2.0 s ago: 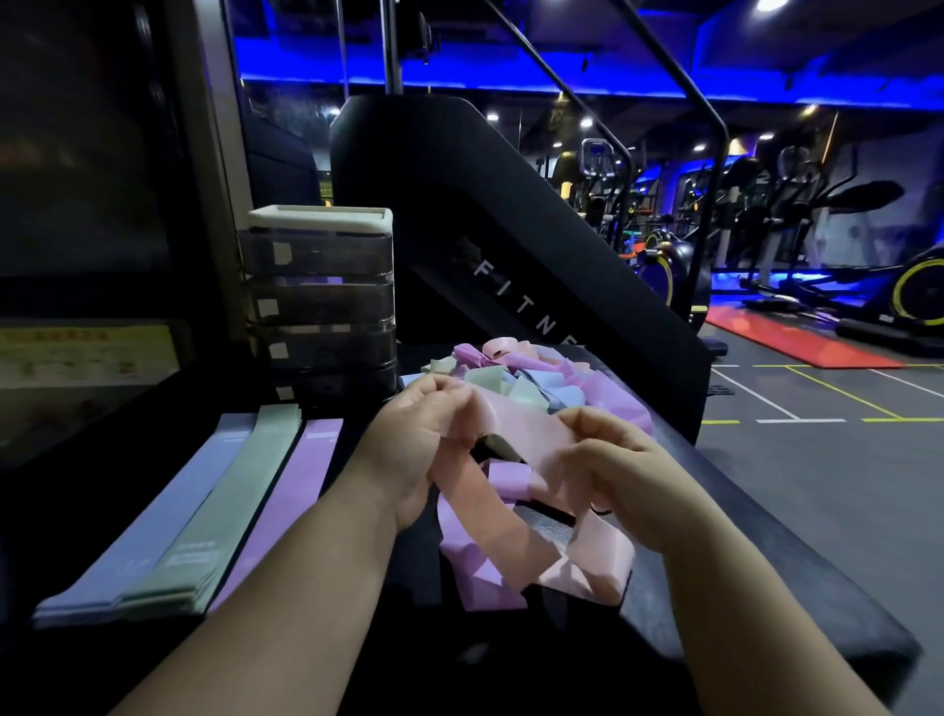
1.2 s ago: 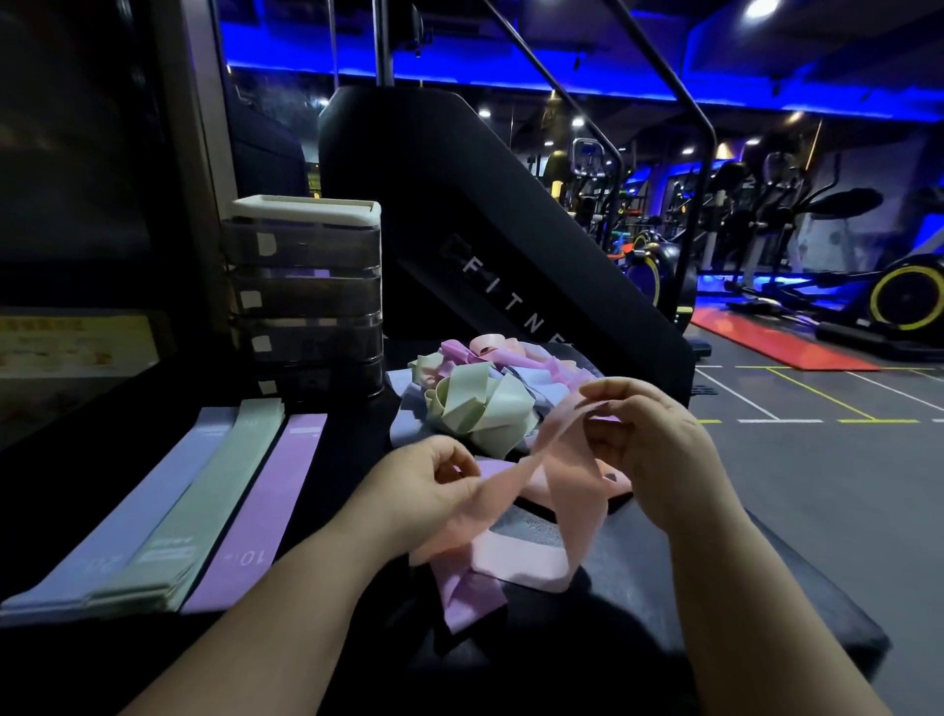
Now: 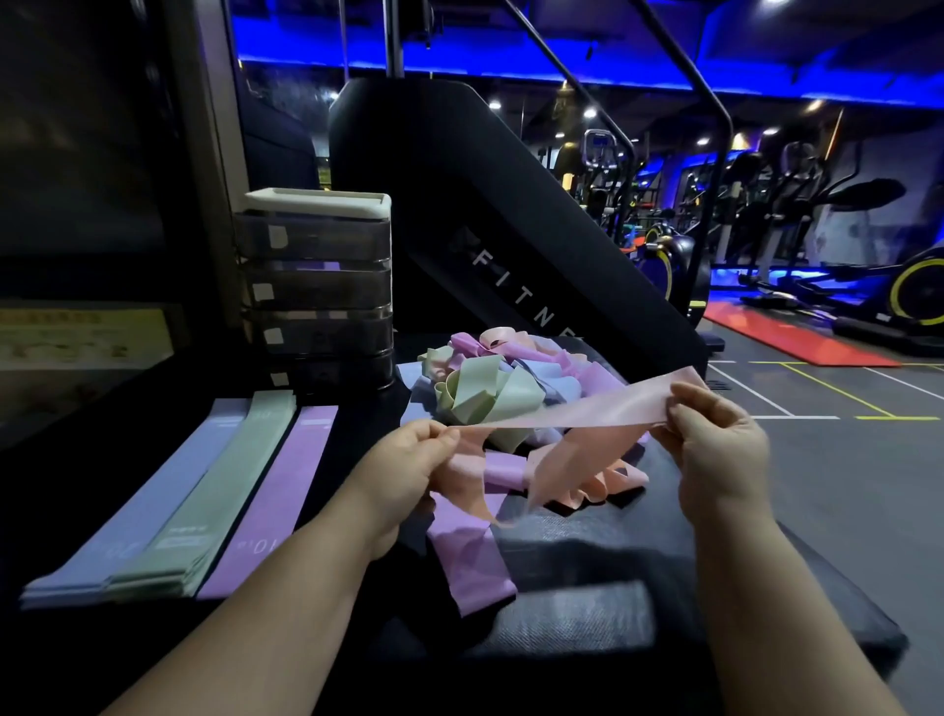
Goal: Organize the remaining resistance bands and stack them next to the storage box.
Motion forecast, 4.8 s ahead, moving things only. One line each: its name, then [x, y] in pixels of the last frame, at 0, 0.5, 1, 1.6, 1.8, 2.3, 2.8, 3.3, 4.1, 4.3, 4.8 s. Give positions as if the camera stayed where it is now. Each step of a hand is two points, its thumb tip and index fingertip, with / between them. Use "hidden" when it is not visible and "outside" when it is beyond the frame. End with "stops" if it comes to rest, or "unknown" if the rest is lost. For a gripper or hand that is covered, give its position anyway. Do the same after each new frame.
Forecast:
peach-pink resistance band: [572, 428] [561, 450] [539, 437] [531, 448] [496, 460] [390, 464] [354, 465] [339, 477] [343, 494] stops
left hand: [458, 434]/[462, 455] [445, 495]/[438, 457] [391, 456]/[382, 437] [389, 463]/[415, 445] [369, 447]/[379, 446] [269, 513]/[270, 509] [289, 538]/[288, 510] [286, 533]/[283, 523] [318, 532]/[290, 526] [318, 533]/[289, 528] [322, 542]/[291, 535]
right hand: [672, 402]/[670, 387] [654, 417]/[667, 399] [649, 417]/[667, 393] [631, 421]/[649, 394] [605, 423]/[621, 396] [527, 394]/[506, 362] [432, 363]/[417, 360] [396, 384]/[379, 376] [367, 407]/[364, 406] stops

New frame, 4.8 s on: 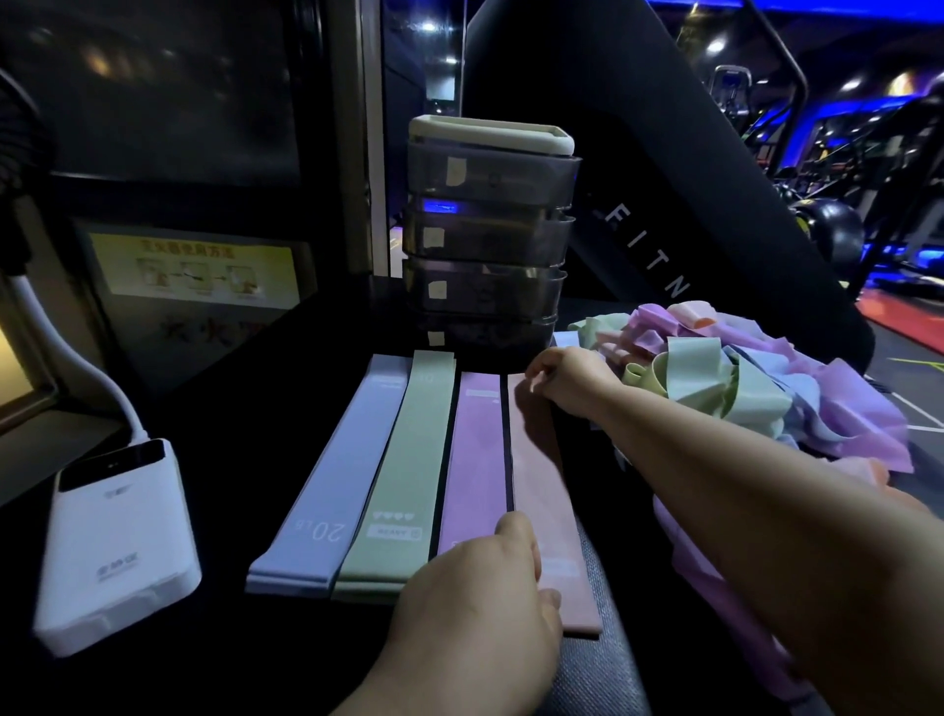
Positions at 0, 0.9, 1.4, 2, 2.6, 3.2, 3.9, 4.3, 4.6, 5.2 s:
peach-pink resistance band: [543, 495] [564, 478] stops
purple resistance band: [715, 588] [715, 588] [734, 552] [765, 564] [842, 595] [814, 580] [848, 574] [887, 551] outside [864, 607]
left hand: [569, 568]/[530, 553] [670, 574]/[627, 550] [733, 590]/[717, 563] [766, 519]/[795, 522] [789, 508]/[835, 489] [762, 489]/[719, 462] [847, 512]/[850, 500] [827, 508]/[851, 507] [889, 557]/[911, 539] [927, 502]/[884, 497]
right hand: [538, 380]/[528, 376] [653, 408]/[664, 412] [766, 548]/[773, 533] [833, 538]/[822, 546] [910, 530]/[878, 494] [825, 540]/[865, 488] [841, 528]/[829, 487] outside outside [896, 494]/[924, 457]

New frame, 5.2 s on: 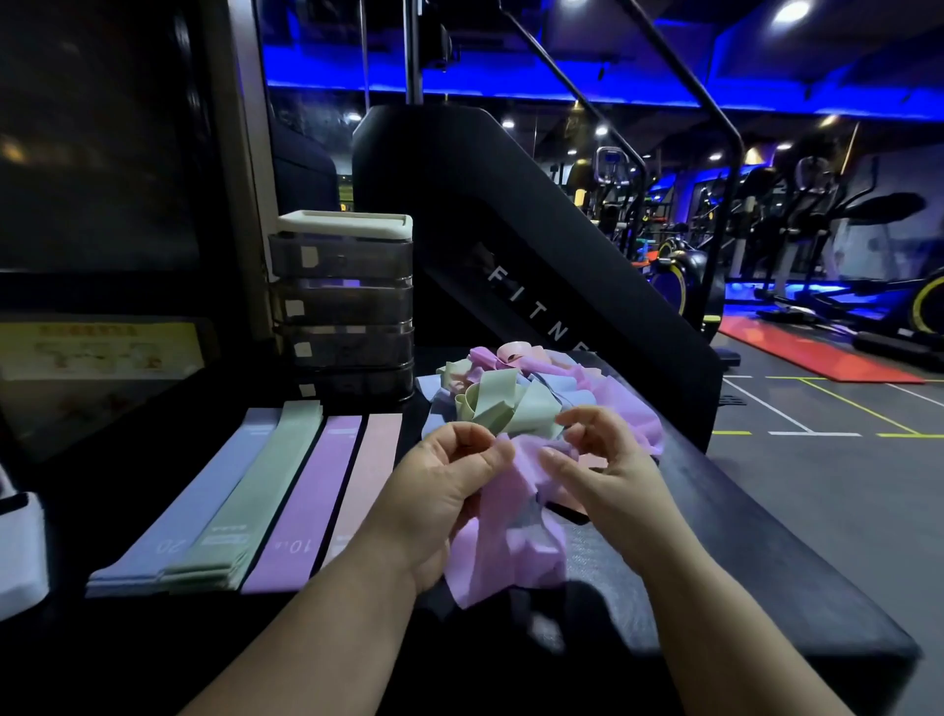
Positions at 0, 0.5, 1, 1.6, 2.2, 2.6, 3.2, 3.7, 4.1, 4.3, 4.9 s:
purple resistance band: [509, 524] [514, 525] [525, 530] [523, 519] [532, 518] [528, 516] [485, 542] [402, 511] [349, 486] [335, 478] [321, 488]
left hand: [515, 448]/[501, 450] [503, 428]/[504, 434] [545, 518]/[545, 485] [555, 529]/[547, 498] [548, 531]/[540, 530] [524, 523]/[521, 520] [475, 563]/[468, 564] [339, 561]/[328, 569] [274, 544]/[293, 527] [276, 535]/[271, 506] [269, 513]/[245, 508]
right hand: [536, 451]/[550, 426] [525, 445]/[522, 460] [552, 431]/[544, 440] [572, 418]/[573, 430] [582, 429]/[605, 413] [617, 433]/[650, 420] [603, 480]/[601, 470] [525, 445]/[499, 423] [441, 395]/[416, 390] [403, 395]/[382, 400] [360, 412]/[342, 403]

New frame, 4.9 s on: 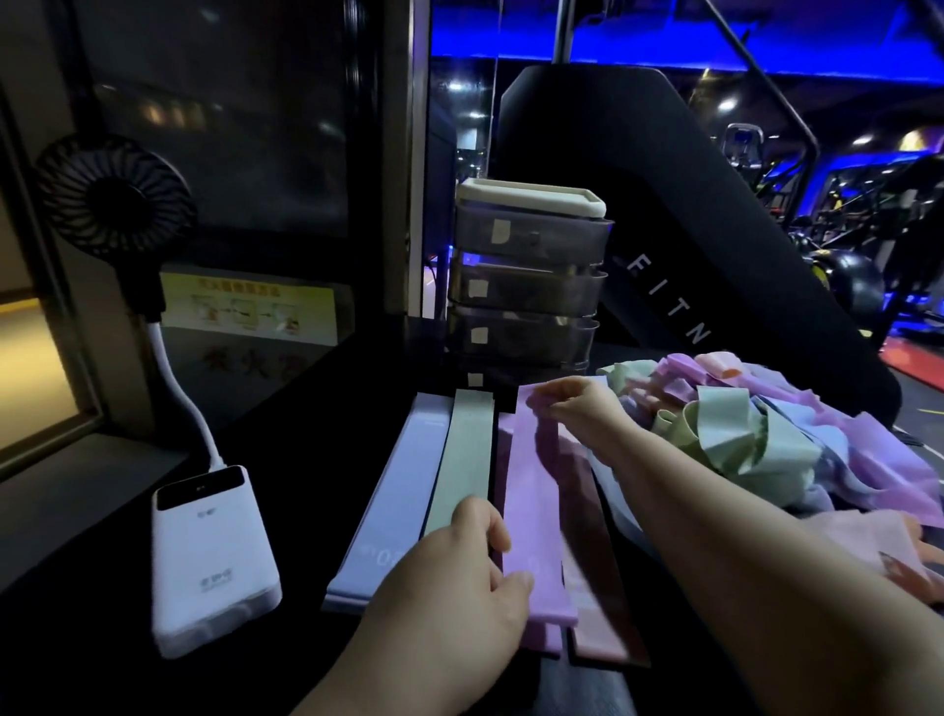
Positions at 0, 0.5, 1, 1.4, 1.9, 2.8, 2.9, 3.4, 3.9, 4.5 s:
purple resistance band: [534, 509] [521, 520] stops
peach-pink resistance band: [878, 549] [878, 549] [878, 549] [878, 549] [878, 549] [845, 543] [837, 542] [836, 564] [827, 552] [807, 586]
left hand: [533, 554]/[506, 544] [534, 573]/[504, 551] [533, 586]/[502, 559] [535, 587]/[504, 566] [550, 574]/[516, 560] [851, 583]/[803, 531] [862, 575]/[814, 512] [851, 558]/[829, 544] [807, 511]/[822, 528] [792, 558]/[767, 489]
right hand: [545, 416]/[531, 404] [516, 422]/[507, 409] [514, 428]/[515, 422] [519, 418]/[518, 407] [548, 430]/[542, 418] [874, 568]/[882, 511] [863, 574]/[865, 513] [899, 564]/[871, 528] outside/[912, 528] [886, 617]/[872, 579]

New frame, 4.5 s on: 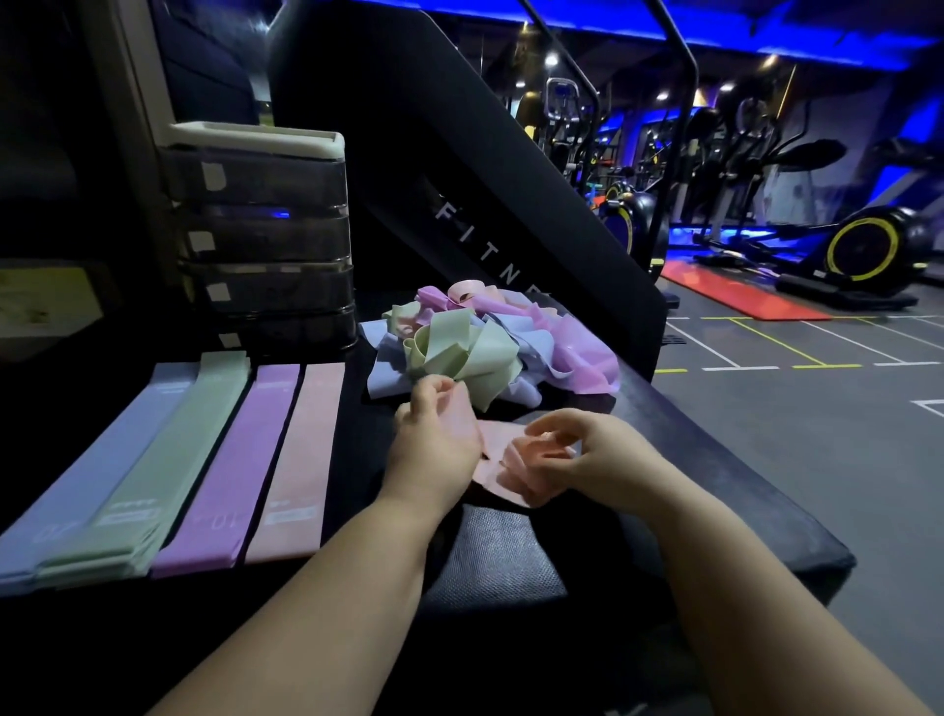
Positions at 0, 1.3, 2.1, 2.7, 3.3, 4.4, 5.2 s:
peach-pink resistance band: [504, 458] [490, 459] [520, 431] [573, 436] [545, 442] [528, 464] [456, 436]
left hand: [467, 436]/[454, 385] [463, 426]/[448, 397] [507, 405]/[478, 427] [541, 476]/[533, 466] [500, 471]/[481, 469] [421, 495]/[435, 485] [313, 492]/[332, 464]
right hand: [528, 463]/[525, 437] [477, 457]/[517, 487] [545, 391]/[547, 395] [641, 354]/[654, 344] [668, 386]/[650, 369] [650, 415]/[635, 400] [557, 385]/[558, 346]

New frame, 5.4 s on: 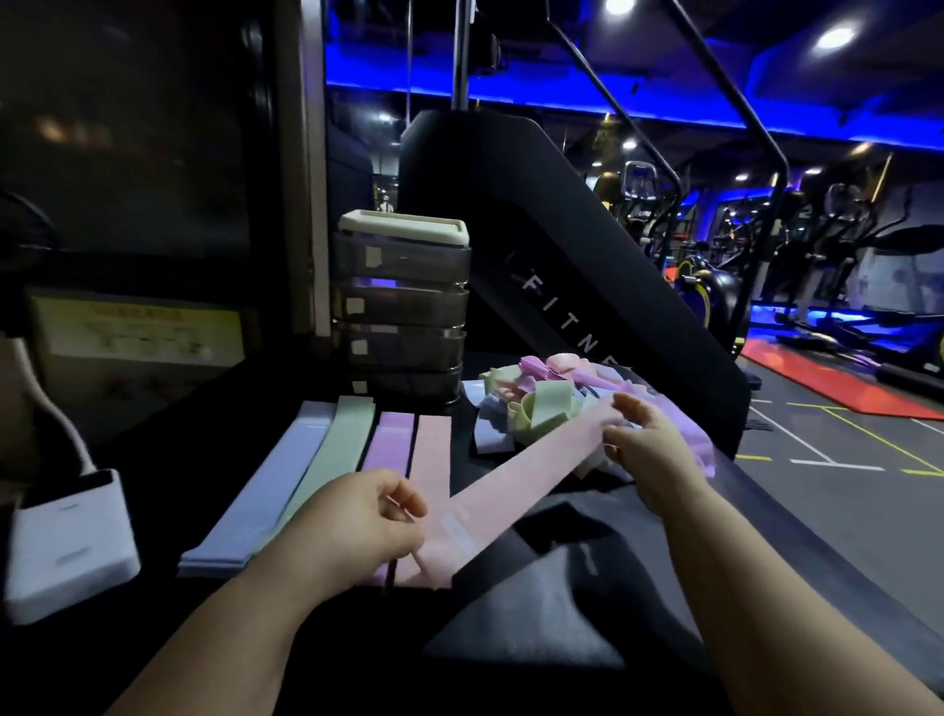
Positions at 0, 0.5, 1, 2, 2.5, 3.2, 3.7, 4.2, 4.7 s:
peach-pink resistance band: [516, 487] [445, 461] [440, 494] [439, 507] [437, 504] [428, 456] stops
pale green resistance band: [553, 410] [553, 410] [553, 410] [553, 410] [553, 410] [553, 410] [553, 410] [582, 425] [592, 431]
left hand: [414, 535]/[424, 517] [390, 522]/[383, 509] [411, 520]/[400, 516] [407, 529]/[396, 526] [407, 537]/[396, 528] [492, 494]/[480, 489] [539, 421]/[528, 401] [557, 402]/[560, 410] [565, 426]/[565, 434]
right hand: [609, 440]/[601, 401] [496, 393]/[469, 377] [463, 428]/[434, 411] [442, 426]/[427, 421] [445, 424]/[436, 415] [575, 426]/[570, 407] [572, 451]/[580, 412] [599, 424]/[604, 415] [641, 407]/[635, 411]

